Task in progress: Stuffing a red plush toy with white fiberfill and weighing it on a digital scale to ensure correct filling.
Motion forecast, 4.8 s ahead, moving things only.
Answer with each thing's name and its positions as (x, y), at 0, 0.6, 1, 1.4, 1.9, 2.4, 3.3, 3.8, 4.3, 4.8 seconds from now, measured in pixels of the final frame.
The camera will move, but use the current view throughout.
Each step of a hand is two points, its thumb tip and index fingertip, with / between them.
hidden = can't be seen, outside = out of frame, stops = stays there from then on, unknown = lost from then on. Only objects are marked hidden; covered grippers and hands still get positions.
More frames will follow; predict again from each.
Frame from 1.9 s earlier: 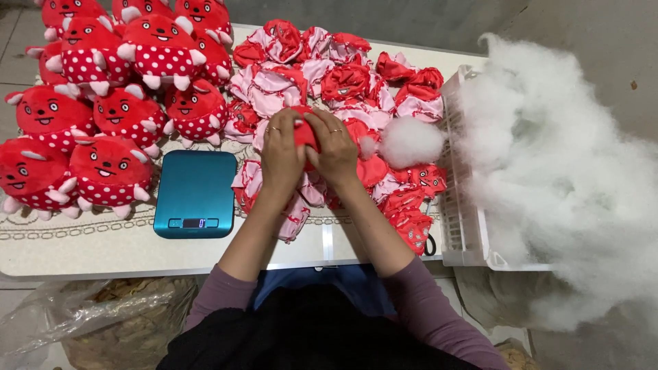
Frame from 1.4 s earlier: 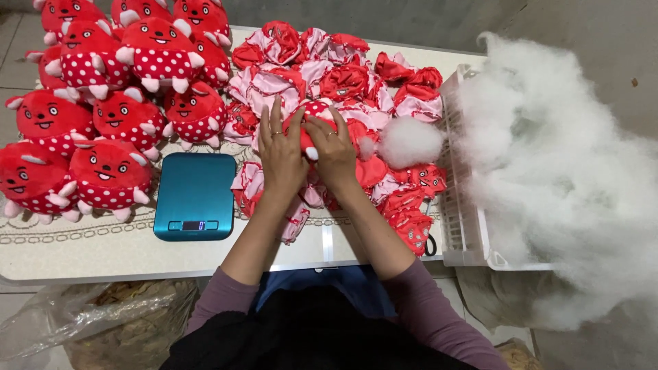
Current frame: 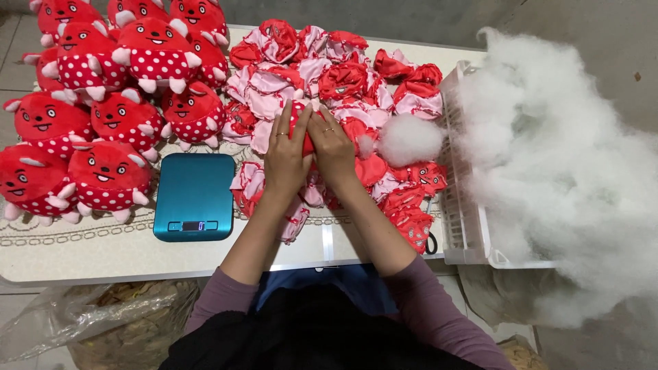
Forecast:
red polka-dot plush toy: (304, 129) (307, 144) (310, 145) (313, 145) (312, 144) (313, 141) (308, 130) (308, 135) (309, 126) (307, 128)
small white fiberfill tuft: (366, 145) (366, 145) (347, 143) (327, 141) hidden hidden hidden hidden hidden hidden
left hand: (308, 148)/(310, 108) (303, 153)/(292, 123) (303, 143)/(301, 126) (306, 142)/(306, 127) (302, 143)/(299, 129) (304, 143)/(303, 128) (292, 141)/(288, 97) (310, 155)/(303, 119) (318, 149)/(314, 116) (299, 149)/(302, 103)
right hand: (316, 131)/(305, 116) (310, 150)/(308, 124) (361, 153)/(352, 134) (318, 135)/(321, 119) (307, 146)/(303, 139) (311, 137)/(309, 118) (301, 140)/(298, 119) (312, 135)/(300, 110) (319, 136)/(315, 103) (310, 151)/(306, 111)

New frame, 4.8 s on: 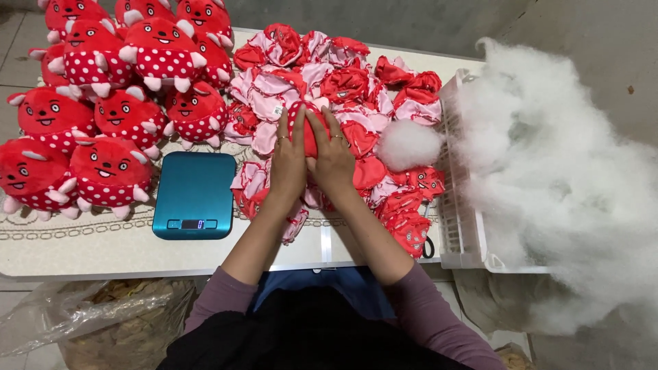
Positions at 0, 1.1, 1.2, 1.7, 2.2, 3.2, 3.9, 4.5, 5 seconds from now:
red polka-dot plush toy: (308, 131) (313, 141) (313, 142) (300, 139) (325, 133) (315, 135) (313, 138) (311, 138) (317, 141)
left hand: (301, 151)/(305, 105) (301, 142)/(311, 117) (305, 139)/(310, 119) (279, 143)/(280, 106) (318, 171)/(322, 117) (319, 159)/(310, 124) (301, 136)/(308, 128) (295, 140)/(295, 135) (303, 144)/(305, 117)
right hand: (311, 153)/(309, 113) (317, 142)/(313, 113) (317, 144)/(314, 117) (288, 183)/(288, 137) (332, 135)/(324, 126) (330, 139)/(319, 128) (317, 144)/(312, 125) (313, 165)/(300, 128) (337, 179)/(317, 138)

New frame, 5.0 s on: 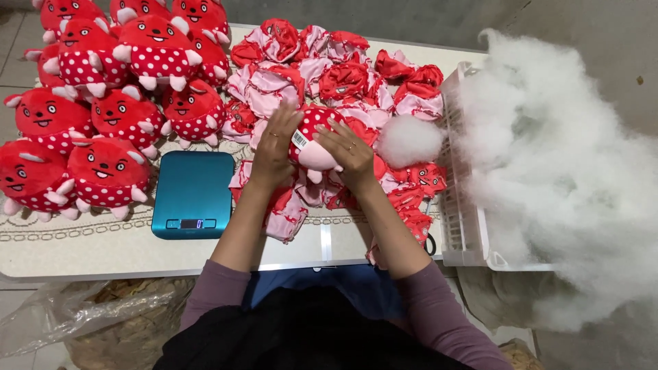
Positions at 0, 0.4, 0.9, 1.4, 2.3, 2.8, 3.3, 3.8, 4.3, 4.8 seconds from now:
red polka-dot plush toy: (315, 139) (312, 132) (310, 126) (316, 125) (321, 131) (316, 136) stops
large white fiberfill ball: (409, 141) (409, 141) (409, 141) (409, 141) (409, 141) (407, 142) (387, 147) (400, 147) (390, 145) (403, 141)
left hand: (301, 142)/(301, 115) (301, 125)/(304, 112) (305, 135)/(304, 105) (303, 129)/(315, 106) (302, 151)/(309, 116) (370, 156)/(388, 128) (367, 145)/(379, 133) (373, 142)/(385, 124) (363, 149)/(361, 154) (364, 149)/(359, 151)
right hand: (335, 177)/(314, 136) (312, 138)/(299, 110) (320, 134)/(317, 122) (337, 138)/(321, 101) (324, 155)/(310, 129) (393, 162)/(405, 125) (380, 171)/(384, 131) (386, 140)/(387, 137) (388, 136)/(383, 133) (395, 131)/(394, 123)

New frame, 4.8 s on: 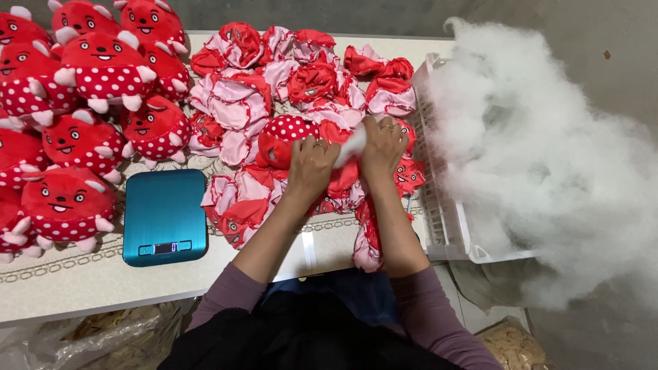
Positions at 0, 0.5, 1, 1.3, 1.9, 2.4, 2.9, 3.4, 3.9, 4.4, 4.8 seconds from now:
medium white fiberfill tuft: (342, 153) (309, 130) (308, 136) (293, 134) (264, 131) (266, 131) (305, 126) (291, 125) (278, 136) (279, 136) (282, 132)
left hand: (336, 152)/(331, 155) (320, 144)/(298, 113) (304, 151)/(286, 103) (300, 145)/(303, 125) (264, 138)/(261, 123) (269, 144)/(267, 120) (276, 165)/(272, 124) (276, 139)/(266, 120) (260, 134)/(257, 116) (271, 141)/(259, 123) (269, 139)/(257, 119)
right hand: (367, 130)/(364, 122) (356, 155)/(363, 117) (301, 146)/(309, 136) (297, 142)/(278, 123) (347, 127)/(341, 106) (317, 129)/(319, 95) (306, 133)/(304, 112) (280, 153)/(277, 131) (282, 147)/(281, 142) (281, 145)/(280, 138) (287, 143)/(287, 129)

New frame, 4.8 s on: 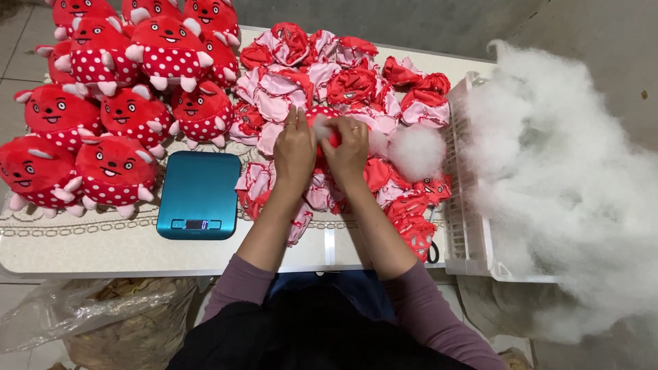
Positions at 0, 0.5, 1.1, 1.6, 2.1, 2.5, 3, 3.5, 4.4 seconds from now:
left hand: (309, 132)/(301, 112) (325, 137)/(317, 103) (312, 134)/(308, 94) (335, 156)/(319, 104) (327, 165)/(324, 110) (343, 169)/(335, 117) (311, 132)/(305, 101) (312, 142)/(307, 108) (293, 135)/(293, 106)
right hand: (324, 139)/(327, 125) (332, 130)/(323, 105) (316, 131)/(322, 110) (338, 125)/(334, 116) (322, 141)/(323, 108) (340, 138)/(333, 115) (323, 136)/(317, 110) (326, 141)/(315, 120) (311, 135)/(305, 116)

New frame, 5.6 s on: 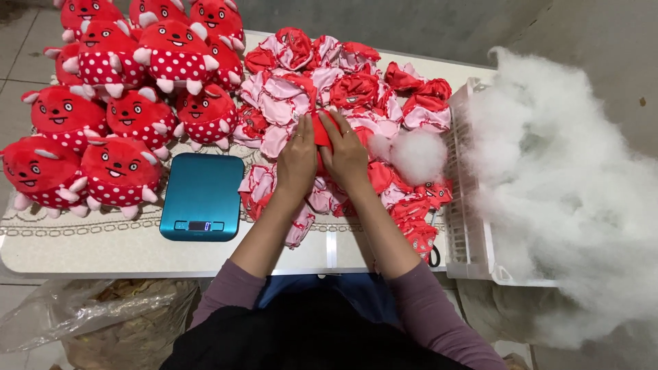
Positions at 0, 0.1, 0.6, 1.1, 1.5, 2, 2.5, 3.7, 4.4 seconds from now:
red polka-dot plush toy: (322, 139) (324, 141) (313, 137) (317, 134) (324, 131) (324, 136) (319, 137) (332, 150) (331, 151)
small white fiberfill tuft: (379, 147) (379, 147) (379, 147) (379, 147) (379, 147) (379, 147) (379, 147) hidden (348, 138)
left hand: (308, 145)/(309, 117) (309, 145)/(314, 119) (297, 138)/(298, 109) (302, 135)/(304, 109) (311, 150)/(325, 110) (310, 144)/(321, 121) (302, 129)/(311, 115) (331, 155)/(332, 132) (339, 148)/(345, 128)
right hand: (324, 141)/(319, 115) (329, 139)/(321, 118) (306, 162)/(307, 125) (312, 163)/(313, 137) (313, 152)/(326, 134) (313, 155)/(326, 115) (326, 159)/(306, 125) (366, 136)/(365, 126) (341, 145)/(345, 124)

